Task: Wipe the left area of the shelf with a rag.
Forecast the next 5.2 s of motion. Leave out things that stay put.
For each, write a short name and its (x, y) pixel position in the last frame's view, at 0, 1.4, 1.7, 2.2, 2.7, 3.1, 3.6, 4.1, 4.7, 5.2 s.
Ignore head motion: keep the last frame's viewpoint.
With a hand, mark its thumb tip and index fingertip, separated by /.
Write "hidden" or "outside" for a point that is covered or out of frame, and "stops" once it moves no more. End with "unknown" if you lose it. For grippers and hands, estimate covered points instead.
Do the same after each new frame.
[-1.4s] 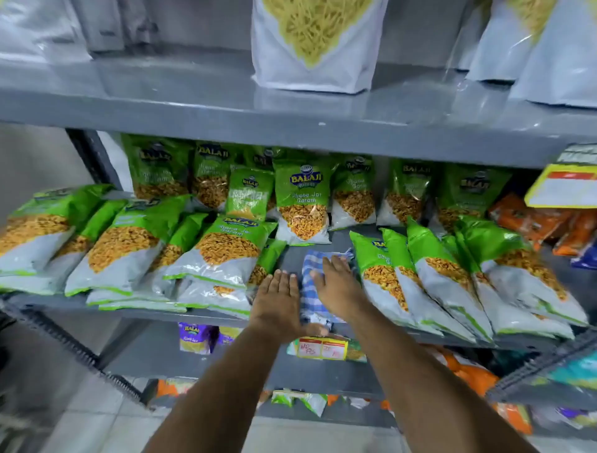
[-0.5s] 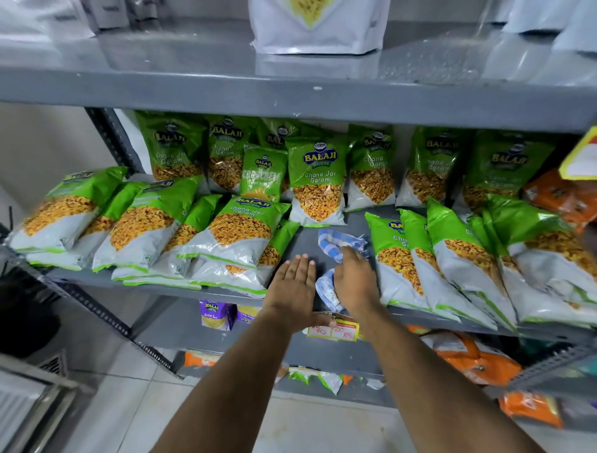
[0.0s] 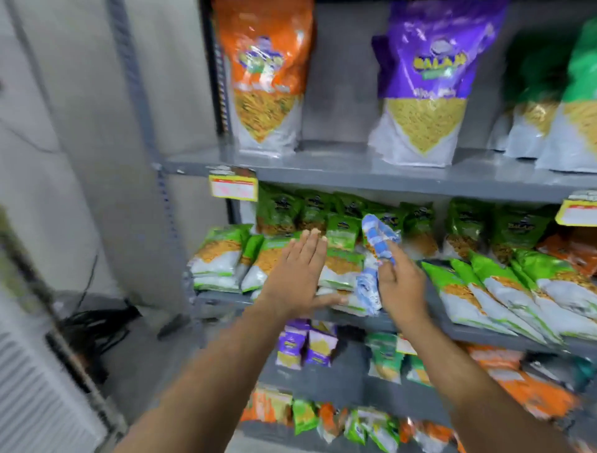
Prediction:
blue and white checkered rag: (375, 262) (208, 158) (213, 154) (222, 153) (206, 156) (230, 149) (211, 161) (204, 165) (203, 142) (216, 159)
left hand: (348, 292)/(319, 246) (167, 83)/(137, 40) (164, 82)/(136, 39) (168, 83)/(135, 38) (161, 83)/(135, 39) (158, 89)/(135, 41) (158, 88)/(137, 41) stops
right hand: (385, 264)/(384, 243) (185, 147)/(192, 150) (200, 134)/(202, 146) (206, 138)/(210, 142) (184, 138)/(182, 140) (219, 138)/(220, 136) (184, 145)/(186, 152) (187, 157)/(176, 152) (199, 117)/(192, 117) (180, 146)/(185, 150)

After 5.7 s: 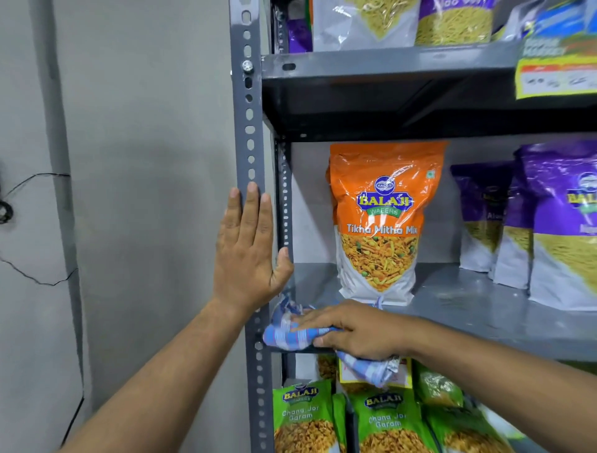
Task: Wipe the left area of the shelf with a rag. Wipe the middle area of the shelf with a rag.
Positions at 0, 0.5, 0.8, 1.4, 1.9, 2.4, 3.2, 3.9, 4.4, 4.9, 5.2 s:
blue and white checkered rag: (322, 341) (371, 341) (426, 357) (458, 350) (514, 274) (467, 279) (458, 293) (456, 293) (488, 321) (502, 297) (487, 308)
left hand: (282, 242)/(260, 194) (317, 283)/(301, 232) (348, 336)/(329, 286) (399, 357)/(341, 315) (440, 350)/(360, 311) (432, 351)/(359, 313) (440, 351)/(365, 313) (437, 351)/(365, 311) (437, 350)/(365, 316) (440, 350)/(367, 323) (441, 352)/(370, 327)
right hand: (313, 339)/(292, 323) (320, 325)/(318, 317) (385, 323)/(390, 328) (416, 324)/(411, 313) (504, 240)/(504, 248) (442, 274)/(456, 284) (444, 293)/(426, 283) (443, 294)/(423, 283) (479, 328)/(448, 313) (486, 280)/(471, 284) (472, 308)/(444, 294)

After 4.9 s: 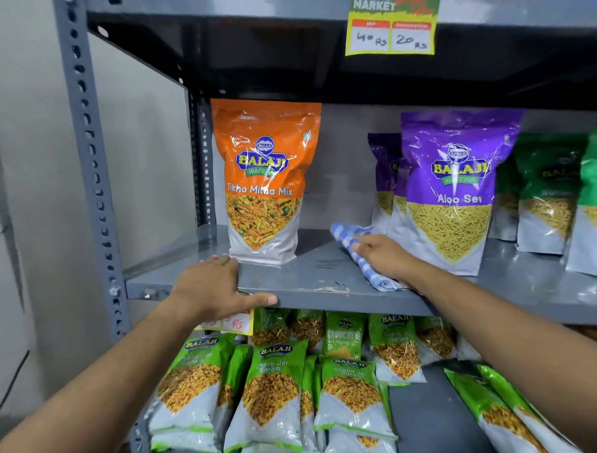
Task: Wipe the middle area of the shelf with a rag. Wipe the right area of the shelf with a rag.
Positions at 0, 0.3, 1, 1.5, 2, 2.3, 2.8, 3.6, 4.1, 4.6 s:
blue and white checkered rag: (366, 259) (343, 268) (333, 290) (344, 277) (351, 267) (337, 280) (403, 302) (465, 313) (533, 317) (577, 249)
left hand: (274, 300)/(237, 277) (273, 301)/(235, 281) (274, 302)/(233, 282) (271, 299)/(233, 282) (272, 301)/(235, 280) (271, 302)/(234, 281) (281, 298)/(242, 256) (409, 309)/(347, 262) (412, 305)/(355, 290) (500, 309)/(410, 280)
right hand: (352, 243)/(345, 247) (325, 266)/(314, 254) (322, 290)/(304, 284) (312, 268)/(306, 258) (340, 241)/(329, 242) (295, 274)/(293, 257) (357, 281)/(347, 270) (428, 304)/(413, 279) (494, 301)/(476, 282) (584, 214)/(559, 208)

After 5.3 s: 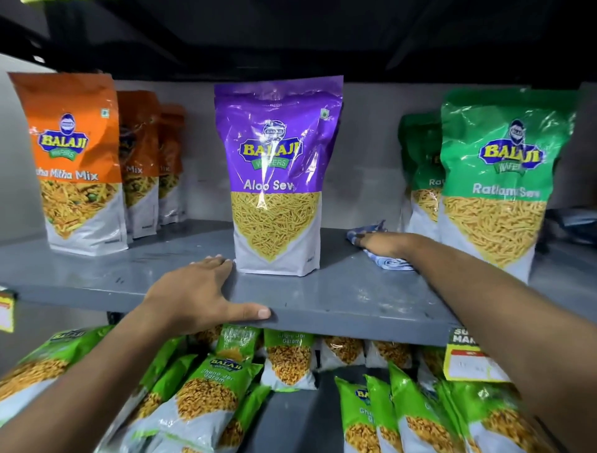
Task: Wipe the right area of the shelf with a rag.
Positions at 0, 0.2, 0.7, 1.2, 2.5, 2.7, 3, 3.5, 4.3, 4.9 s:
blue and white checkered rag: (379, 248) (376, 251) (373, 244) (365, 260) (403, 284) (405, 285) (393, 293) (365, 320) (344, 331) (416, 333)
left hand: (266, 313)/(235, 259) (266, 313)/(235, 263) (265, 316)/(235, 263) (265, 314)/(235, 263) (266, 311)/(235, 274) (265, 312)/(235, 279) (265, 310)/(233, 278) (267, 313)/(235, 278) (268, 316)/(230, 280) (359, 338)/(327, 269)
right hand: (357, 238)/(361, 252) (341, 240)/(337, 240) (359, 236)/(355, 236) (354, 258)/(351, 269) (391, 264)/(364, 249) (384, 261)/(370, 254) (351, 281)/(341, 265) (331, 300)/(314, 284) (299, 303)/(290, 284) (374, 305)/(370, 293)

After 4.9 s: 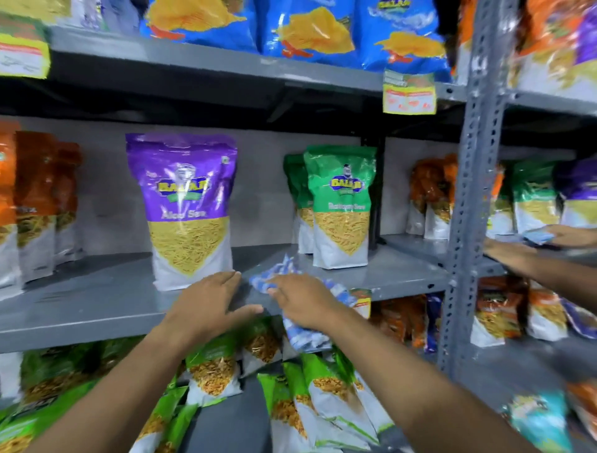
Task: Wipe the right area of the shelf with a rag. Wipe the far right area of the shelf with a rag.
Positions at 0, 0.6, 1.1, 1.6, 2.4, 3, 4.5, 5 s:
blue and white checkered rag: (302, 304) (380, 292) (395, 291) (399, 287) (387, 246) (380, 250) (399, 265) (399, 263)
left hand: (264, 309)/(239, 274) (357, 297)/(305, 283) (359, 295)/(308, 286) (368, 296)/(312, 282) (364, 295)/(310, 271) (364, 296)/(312, 272) (365, 296)/(312, 278) (366, 296)/(312, 279)
right hand: (274, 290)/(271, 285) (359, 271)/(353, 273) (369, 269)/(366, 271) (388, 249)/(381, 258) (361, 243)/(359, 240) (353, 246)/(348, 244) (393, 264)/(381, 262) (397, 263)/(389, 267)

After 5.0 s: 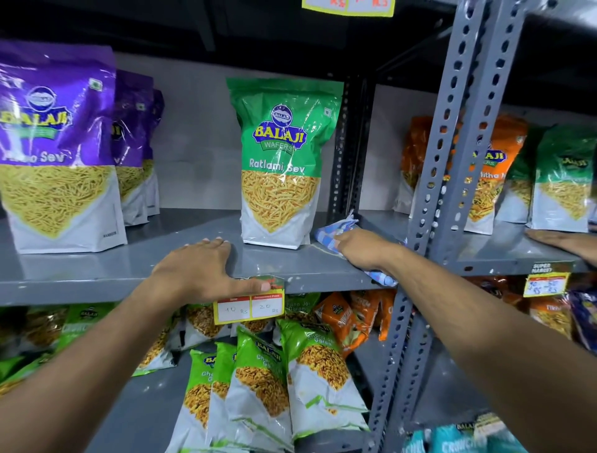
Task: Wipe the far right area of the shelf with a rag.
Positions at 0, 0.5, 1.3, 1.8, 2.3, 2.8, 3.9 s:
blue and white checkered rag: (349, 247) (350, 252) (339, 260) (357, 257) (353, 266) (364, 269) (141, 398)
left hand: (268, 288)/(229, 256) (267, 287)/(227, 258) (267, 289)/(228, 253) (267, 289)/(228, 254) (269, 288)/(229, 253) (269, 287)/(228, 246) (94, 420)/(98, 375)
right hand: (345, 246)/(339, 249) (323, 247)/(321, 242) (311, 270)/(297, 254) (325, 244)/(323, 240) (332, 239)/(318, 240) (328, 258)/(314, 244) (133, 378)/(141, 349)

